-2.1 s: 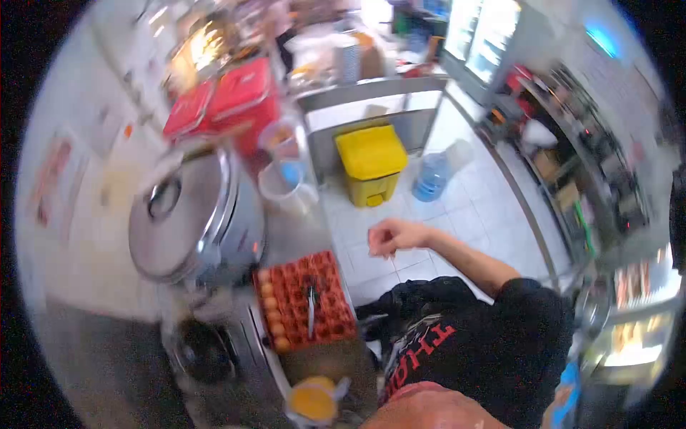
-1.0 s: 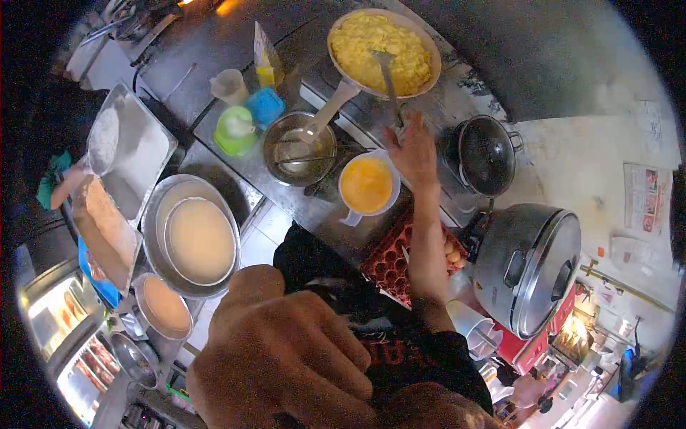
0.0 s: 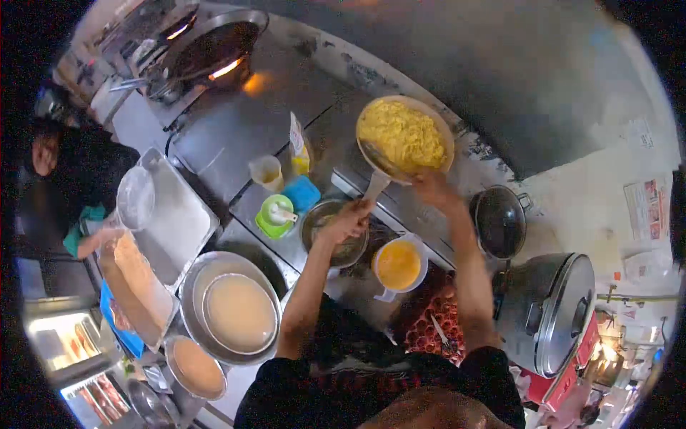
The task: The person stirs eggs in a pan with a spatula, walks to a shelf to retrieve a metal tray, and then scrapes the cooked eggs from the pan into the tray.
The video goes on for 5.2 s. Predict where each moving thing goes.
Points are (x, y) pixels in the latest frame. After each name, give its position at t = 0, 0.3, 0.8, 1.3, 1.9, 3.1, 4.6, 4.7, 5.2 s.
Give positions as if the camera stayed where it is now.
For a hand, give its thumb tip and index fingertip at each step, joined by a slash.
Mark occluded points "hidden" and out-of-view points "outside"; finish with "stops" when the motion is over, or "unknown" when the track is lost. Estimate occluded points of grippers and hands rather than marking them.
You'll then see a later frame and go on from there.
slotted metal spatula: (388, 163) (393, 137) (412, 139) (435, 172) (447, 124) (461, 142) (426, 175) (434, 167) (434, 174)
right hand: (414, 179)/(413, 175) (393, 153)/(392, 156) (413, 157)/(413, 148) (462, 181)/(463, 182) (467, 144)/(465, 134) (485, 122)/(485, 117) (435, 208)/(442, 211) (440, 211)/(448, 212) (434, 218)/(440, 214)

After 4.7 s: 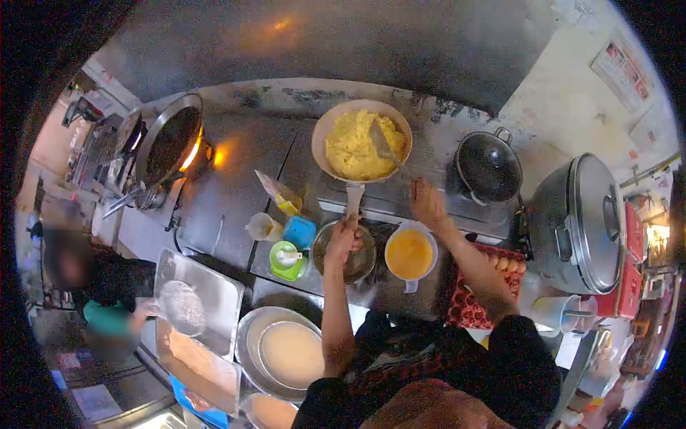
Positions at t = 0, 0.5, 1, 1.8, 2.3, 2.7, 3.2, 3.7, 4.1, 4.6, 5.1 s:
slotted metal spatula: (391, 154) (399, 158) (408, 138) (362, 153) (404, 143) (368, 152) (394, 161) stops
left hand: (354, 216)/(359, 220) (354, 214)/(358, 219) (354, 217)/(355, 222) (355, 219)/(357, 220) (353, 216)/(354, 222) (354, 217)/(357, 221) (331, 224)/(330, 224) (351, 215)/(343, 216) (358, 217)/(348, 211) (350, 209)/(342, 208) (352, 212)/(361, 212)
right hand: (416, 190)/(424, 187) (418, 198)/(421, 191) (418, 104)/(421, 93) (378, 163)/(382, 162) (423, 153)/(421, 151) (395, 152)/(393, 148) (426, 164)/(423, 158) (484, 280)/(484, 271) (482, 281)/(480, 273) (481, 280)/(481, 272) (435, 185)/(438, 171)

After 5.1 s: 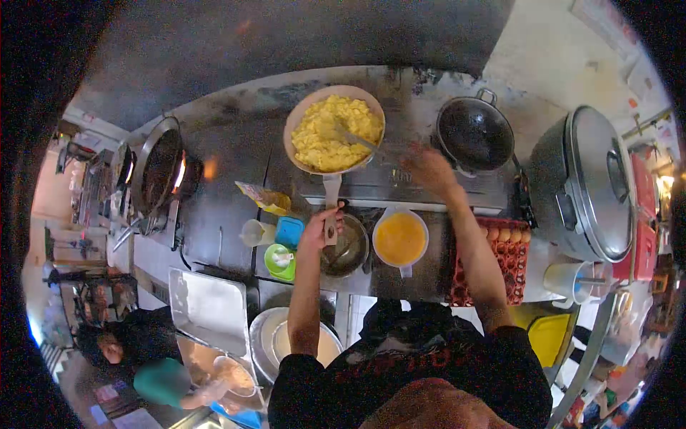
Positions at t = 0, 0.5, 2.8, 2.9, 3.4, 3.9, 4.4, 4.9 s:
left hand: (330, 207)/(341, 205) (318, 207)/(330, 206) (389, 416)/(386, 415) outside outside outside outside outside
right hand: (410, 165)/(412, 150) (434, 198)/(438, 187) (336, 395)/(321, 388) outside outside outside outside outside

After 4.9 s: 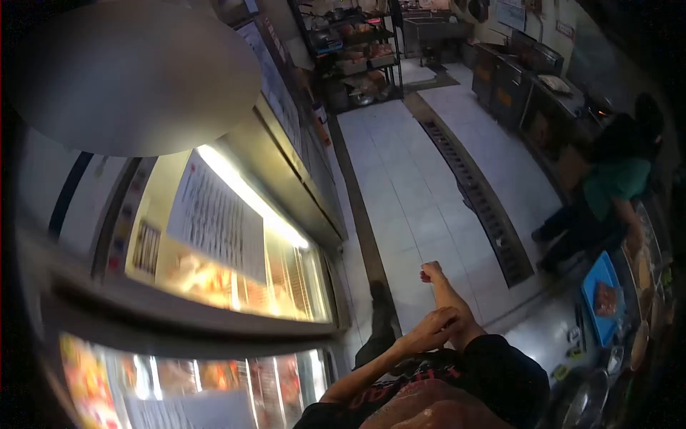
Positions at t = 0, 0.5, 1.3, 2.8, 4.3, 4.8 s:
rectangular metal tray: hidden hidden (325, 26) (340, 72) outside outside
left hand: (459, 325)/(460, 323) (401, 103)/(408, 112) (323, 70)/(325, 72) (371, 75)/(370, 78) (490, 428)/outside outside
right hand: (423, 266)/(422, 269) (426, 167)/(431, 172) (335, 44)/(335, 39) (343, 65)/(341, 67) outside outside

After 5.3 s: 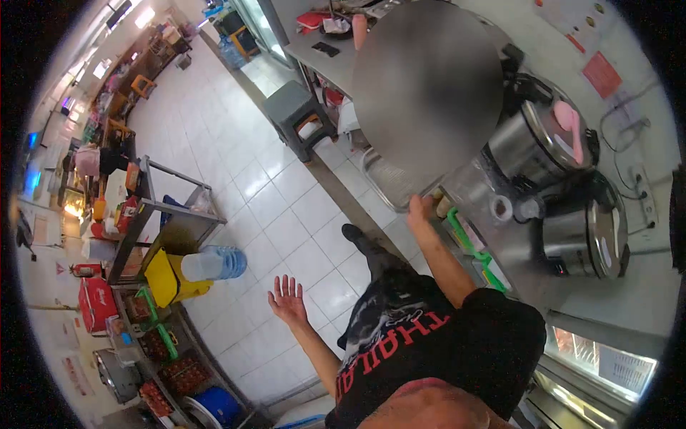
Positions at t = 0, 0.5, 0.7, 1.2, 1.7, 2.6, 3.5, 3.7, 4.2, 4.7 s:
rectangular metal tray: (392, 180) (411, 141) (369, 114) (371, 85) hidden hidden hidden hidden hidden hidden
left hand: (269, 295)/(279, 280) (288, 328)/(297, 322) (287, 326)/(295, 321) (287, 334)/(291, 332) (260, 347)/(267, 340) (162, 409)/(162, 407) outside outside outside outside
right hand: (413, 193)/(420, 194) (386, 147)/(387, 149) (355, 126)/(356, 128) (331, 83)/(344, 77) (247, 218)/(244, 223) (161, 350)/(164, 348) (146, 406)/(148, 406) (148, 407)/(150, 406) (148, 405)/(149, 403) outside

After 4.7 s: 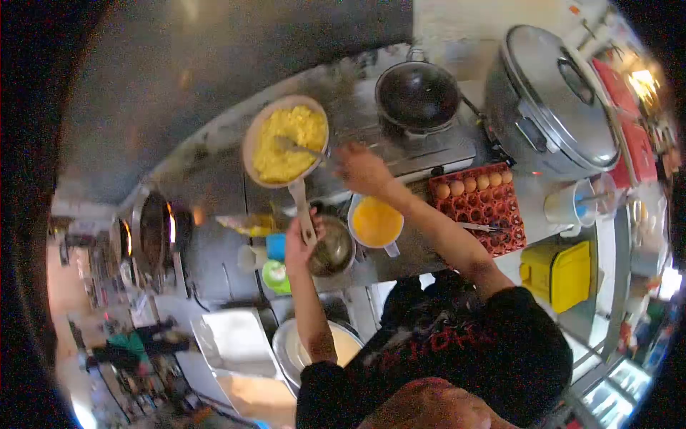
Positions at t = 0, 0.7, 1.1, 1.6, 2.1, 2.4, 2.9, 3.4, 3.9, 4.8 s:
beige frying pan: (286, 142) (279, 163) (451, 277) (511, 389) outside outside outside outside outside outside
slotted metal spatula: (308, 151) (308, 161) (436, 235) (482, 378) outside outside outside outside outside outside
yellow scrambled eggs: (288, 144) (279, 168) (452, 284) (508, 391) outside outside outside outside outside outside
left hand: (296, 214)/(313, 213) (306, 243)/(307, 246) (428, 375)/(429, 370) (428, 427)/(431, 426) outside outside outside outside outside outside
right hand: (338, 171)/(341, 156) (352, 195)/(360, 189) (493, 327)/(503, 321) outside outside outside outside outside outside outside

